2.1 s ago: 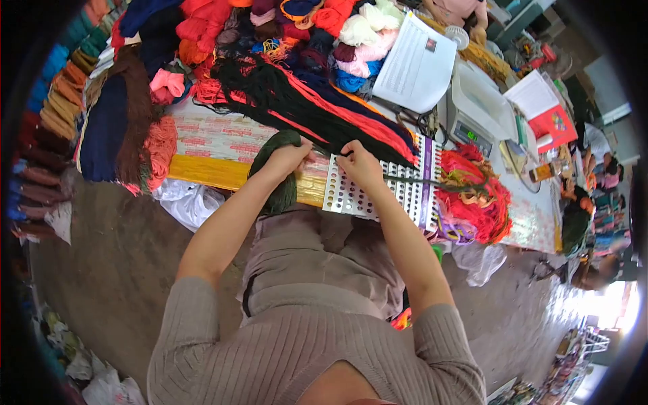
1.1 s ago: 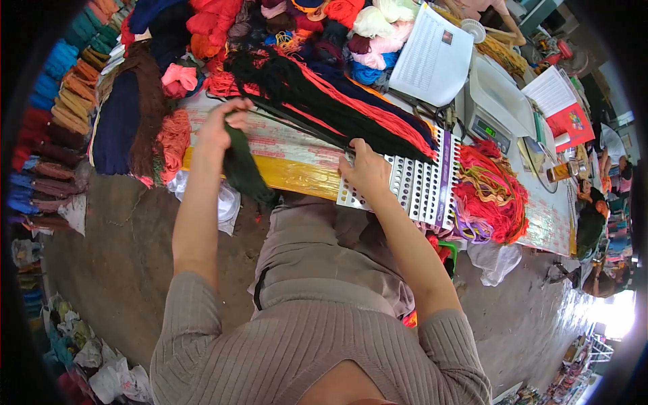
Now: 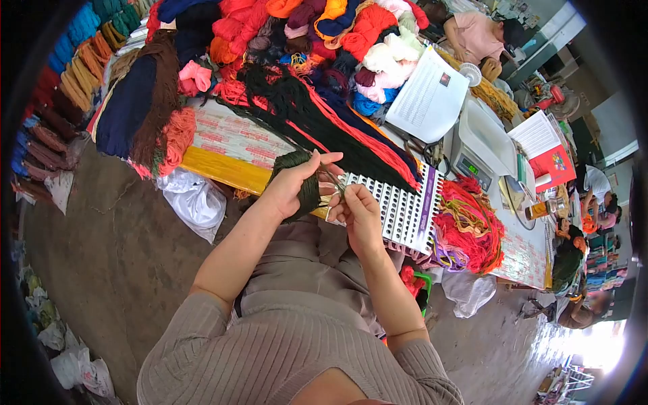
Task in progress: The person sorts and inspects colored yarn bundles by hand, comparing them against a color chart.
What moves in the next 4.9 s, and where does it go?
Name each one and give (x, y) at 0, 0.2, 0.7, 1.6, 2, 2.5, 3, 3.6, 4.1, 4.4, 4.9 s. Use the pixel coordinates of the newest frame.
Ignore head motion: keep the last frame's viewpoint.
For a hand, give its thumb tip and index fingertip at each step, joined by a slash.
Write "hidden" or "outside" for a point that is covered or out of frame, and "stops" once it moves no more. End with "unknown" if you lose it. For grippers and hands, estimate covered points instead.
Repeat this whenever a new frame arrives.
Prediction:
dark green yarn skein: (301, 174) (295, 170) (298, 172) (296, 172) (297, 172) (299, 173) (297, 173) (231, 202) (201, 194) (309, 183) (315, 169)
white perforated thread cards: (393, 210) (393, 210) (393, 210) (393, 210) (393, 210) (393, 210) (393, 210) (393, 210) (393, 210) (384, 206) (379, 208)
small bunch of green yarn strands: (334, 182) (335, 186) (337, 187) (337, 186) (338, 187) (343, 187) (336, 188) (434, 182) (429, 206) (426, 215) (422, 212)
left hand: (315, 150)/(338, 156) (314, 149)/(337, 154) (316, 149)/(342, 155) (312, 147)/(339, 154) (315, 150)/(341, 156) (315, 149)/(344, 155) (314, 149)/(342, 156) (192, 169)/(189, 180) (228, 162)/(243, 161) (334, 164)/(342, 174) (351, 175)/(353, 178)
right hand: (352, 188)/(342, 194) (357, 190)/(347, 197) (360, 190)/(350, 198) (359, 194)/(349, 202) (363, 192)/(354, 198) (368, 193)/(358, 200) (340, 204)/(335, 211) (543, 166)/(537, 164) (513, 170)/(511, 164) (366, 180)/(367, 177) (361, 179)/(362, 180)

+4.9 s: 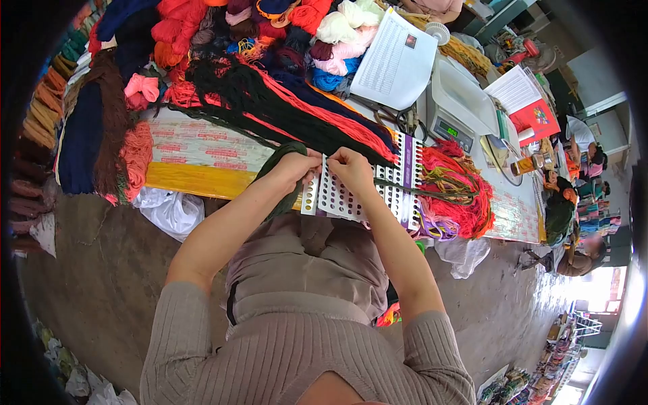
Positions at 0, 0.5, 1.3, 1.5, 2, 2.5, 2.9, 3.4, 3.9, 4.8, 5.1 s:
dark green yarn skein: (280, 160) (270, 155) (260, 181) (203, 166) (247, 184) (263, 172) (258, 171) (259, 170) (255, 169) (183, 219) (242, 184)
white perforated thread cards: (354, 194) (356, 195) (368, 192) stops
small bunch of green yarn strands: (403, 188) (401, 185) (387, 178) (264, 134) hidden hidden hidden hidden hidden hidden hidden
small bunch of green yarn strands: hidden hidden hidden hidden hidden (302, 178) (309, 180) (310, 180) (304, 185) (409, 195) (434, 198)
left hand: (320, 159)/(323, 163) (308, 150)/(309, 154) (291, 136)/(290, 143) (199, 105)/(204, 102) (288, 165)/(308, 163) (273, 147)/(304, 153) (272, 144)/(303, 150) (271, 143)/(302, 148) (269, 139)/(302, 147) (141, 183)/(156, 172) (291, 154)/(308, 156)
right hand: (332, 162)/(333, 162) (330, 163)/(335, 156) (320, 169)/(332, 157) (319, 168)/(331, 156) (292, 185)/(291, 183) (321, 183)/(313, 189) (334, 184)/(325, 191) (338, 182)/(326, 190) (336, 181)/(325, 192) (574, 166)/(568, 163) (355, 167)/(356, 158)

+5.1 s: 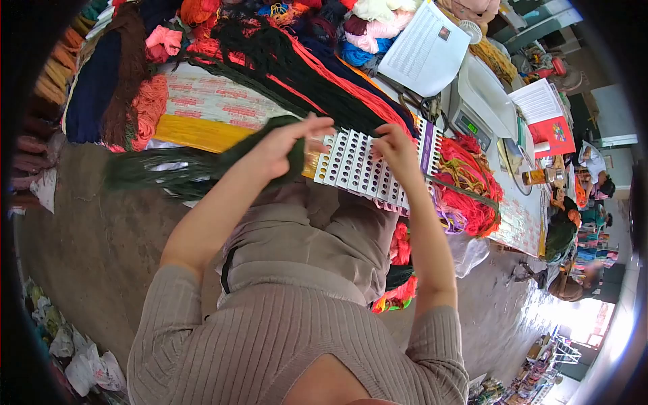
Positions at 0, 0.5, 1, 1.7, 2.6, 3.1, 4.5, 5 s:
dark green yarn skein: (258, 142) (303, 128) (291, 120) (279, 133) (309, 123) (299, 117) (202, 78) (259, 102)
white perforated thread cards: (371, 167) (370, 171) (367, 171) (370, 170) (392, 172) stops
small bunch of green yarn strands: (451, 186) (436, 179) (437, 179) (423, 171) (425, 173) (426, 174) (292, 95) (315, 109)
left hand: (315, 117)/(330, 123) (350, 135)/(354, 138) (336, 120)/(337, 128) (306, 73)/(321, 75) (351, 128)/(347, 120) (348, 120)/(343, 123) (230, 44)/(228, 50) (291, 95)/(294, 90)
right hand: (376, 142)/(378, 133) (364, 134)/(364, 137) (359, 137)/(365, 133) (358, 135)/(366, 132) (354, 140)/(367, 129) (353, 141)/(366, 130) stops

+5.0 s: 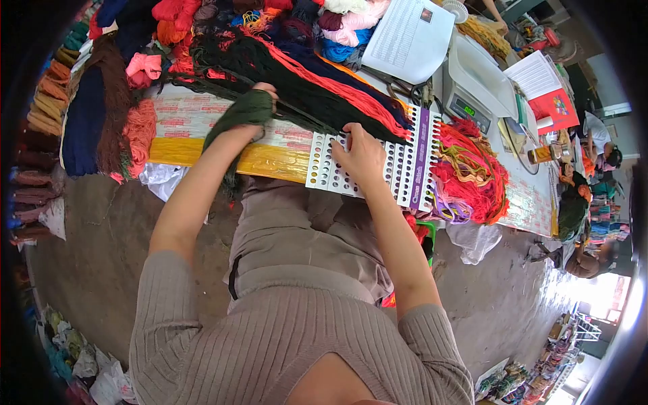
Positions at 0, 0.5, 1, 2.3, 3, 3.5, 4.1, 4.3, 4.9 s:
dark green yarn skein: (243, 113) (267, 122) (283, 125) (287, 158) (269, 144) stops
small bunch of green yarn strands: (299, 113) (319, 124) (325, 125) hidden hidden hidden hidden hidden hidden
left hand: (274, 101)/(276, 96) (306, 114)/(308, 103) (312, 114)/(315, 109) (310, 141)/(334, 145) (285, 118)/(313, 124) (287, 120)/(315, 126) (285, 120)/(314, 126) (283, 117)/(314, 125) (282, 115)/(315, 124)
right hand: (337, 143)/(349, 130) (338, 144)/(350, 132) (340, 144)/(351, 134) (315, 166)/(314, 166) (349, 153)/(338, 165) stops

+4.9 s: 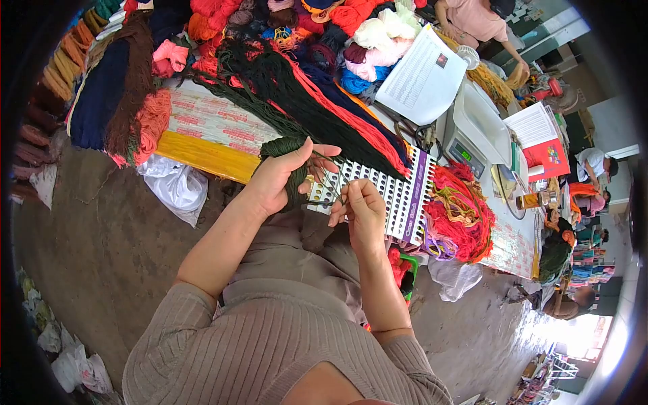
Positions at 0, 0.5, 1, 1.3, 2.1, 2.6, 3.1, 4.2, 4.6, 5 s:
dark green yarn skein: (287, 160) (286, 161) (290, 163) (288, 164) (222, 188) (161, 170) (318, 171) (297, 150) (320, 155) (243, 134)
white perforated thread cards: (389, 200) (389, 200) (389, 200) (389, 200) (389, 200) (389, 200) (372, 202) (368, 199) (373, 203) (378, 194)
small bunch of green yarn strands: (332, 182) (333, 185) (335, 186) (335, 187) (409, 179) (425, 198) (435, 210) (429, 205) (414, 200) (317, 118)
left hand: (307, 138)/(333, 151) (308, 140)/(333, 152) (312, 140)/(337, 154) (310, 141)/(334, 154) (163, 151)/(165, 156) (187, 132)/(204, 119) (350, 157)/(354, 172) (341, 137)/(338, 138) (360, 177)/(364, 178) (265, 63)/(265, 64)
right hand: (357, 183)/(344, 192) (355, 185)/(342, 193) (363, 185)/(348, 195) (367, 185)/(352, 197) (537, 178)/(529, 172) (530, 184)/(526, 176) (369, 168)/(366, 170) (362, 168)/(370, 167) (374, 167)/(378, 163) (355, 174)/(367, 165)

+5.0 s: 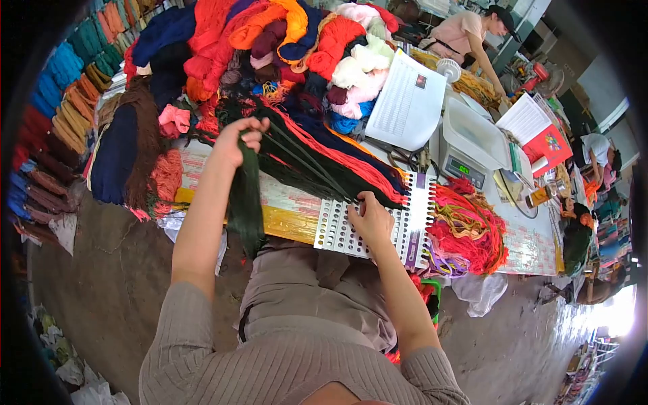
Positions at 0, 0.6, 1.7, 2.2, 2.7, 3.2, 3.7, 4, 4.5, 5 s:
dark green yarn skein: (246, 187) (286, 190) (305, 204) (240, 180) (320, 212) (301, 202) (300, 198) (301, 200) (325, 214) (304, 204)
white perforated thread cards: (370, 225) (377, 230) (367, 228) (392, 224) stops
small bunch of green yarn strands: (309, 164) (336, 194) hidden hidden hidden hidden hidden hidden hidden hidden
left hand: (255, 121)/(255, 122) (323, 187)/(321, 184) (349, 167)/(359, 174) (270, 149)/(285, 157) (329, 182)/(359, 193) (321, 182)/(348, 193) (322, 182)/(348, 197) (323, 184)/(348, 200) (330, 183)/(352, 200) (328, 183)/(353, 200)
right hand: (352, 210)/(363, 199) (352, 210)/(362, 201) (416, 193)/(406, 184) (411, 193)/(401, 189) (363, 220)/(357, 224) (371, 219)/(362, 229) (364, 222)/(354, 230) (362, 225)/(358, 231) (367, 230)/(362, 235) (362, 231)/(357, 238)

